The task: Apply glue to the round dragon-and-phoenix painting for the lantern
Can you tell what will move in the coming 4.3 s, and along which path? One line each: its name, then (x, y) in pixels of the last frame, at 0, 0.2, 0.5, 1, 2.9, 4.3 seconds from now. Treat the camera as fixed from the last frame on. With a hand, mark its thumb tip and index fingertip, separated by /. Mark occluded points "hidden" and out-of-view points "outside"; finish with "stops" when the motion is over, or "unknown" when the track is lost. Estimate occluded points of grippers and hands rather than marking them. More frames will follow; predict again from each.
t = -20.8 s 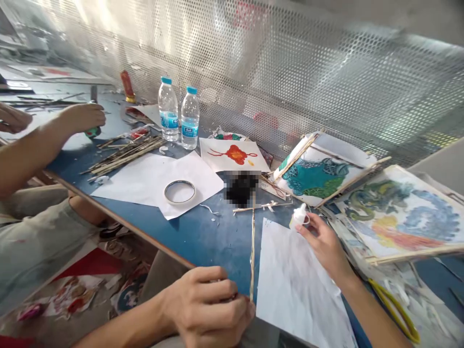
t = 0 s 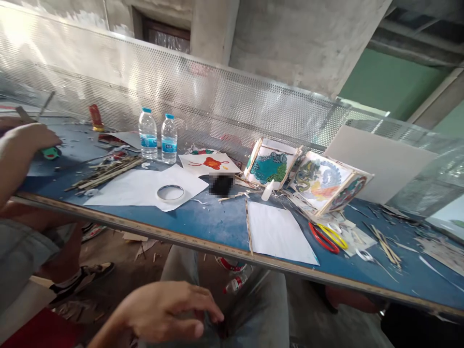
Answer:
white glue bottle: (268, 191) (268, 191) (268, 191) (268, 191) (245, 180) (204, 183)
round dragon-and-phoenix painting on white paper: (174, 188) (174, 188) (173, 190) (163, 198) hidden (167, 229)
thin roll of tape: (170, 193) (170, 193) (169, 196) (145, 185) (140, 188) (140, 188)
left hand: (206, 341)/(226, 328) (165, 210)/(173, 211) (170, 200)/(173, 203) (143, 190)/(144, 194) unknown

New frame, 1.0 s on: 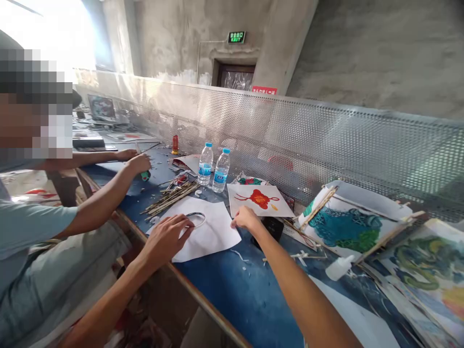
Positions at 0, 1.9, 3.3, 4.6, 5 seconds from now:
white glue bottle: (339, 268) (312, 257) (252, 238) (255, 244) (255, 242)
round dragon-and-phoenix painting on white paper: (207, 230) hidden (204, 282) stops
right hand: (229, 223)/(235, 222) (311, 274)/(301, 263) (255, 241)/(261, 246) (255, 240)/(270, 252) (256, 241)/(273, 256)

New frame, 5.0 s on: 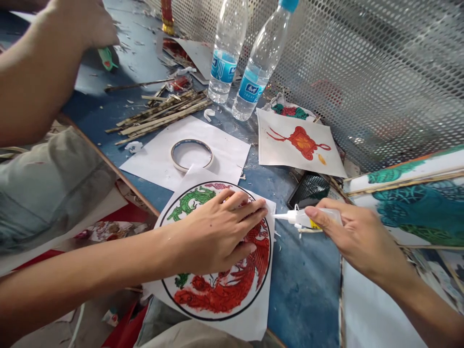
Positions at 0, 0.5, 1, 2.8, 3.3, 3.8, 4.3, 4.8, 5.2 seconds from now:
white glue bottle: (312, 218) (312, 222) (311, 226) hidden hidden hidden outside outside outside
round dragon-and-phoenix painting on white paper: (214, 251) (214, 251) (214, 251) (246, 277) (245, 274) (250, 266) (258, 252) stops
left hand: (256, 245)/(270, 213) (256, 245)/(269, 211) (257, 245)/(271, 211) (267, 321)/(298, 311) (266, 311)/(309, 323) (272, 301)/(306, 301) (283, 290)/(307, 277) (287, 289)/(308, 272) (288, 292)/(309, 275)
right hand: (305, 211)/(321, 233) (305, 213)/(317, 233) (308, 222)/(305, 225) unknown

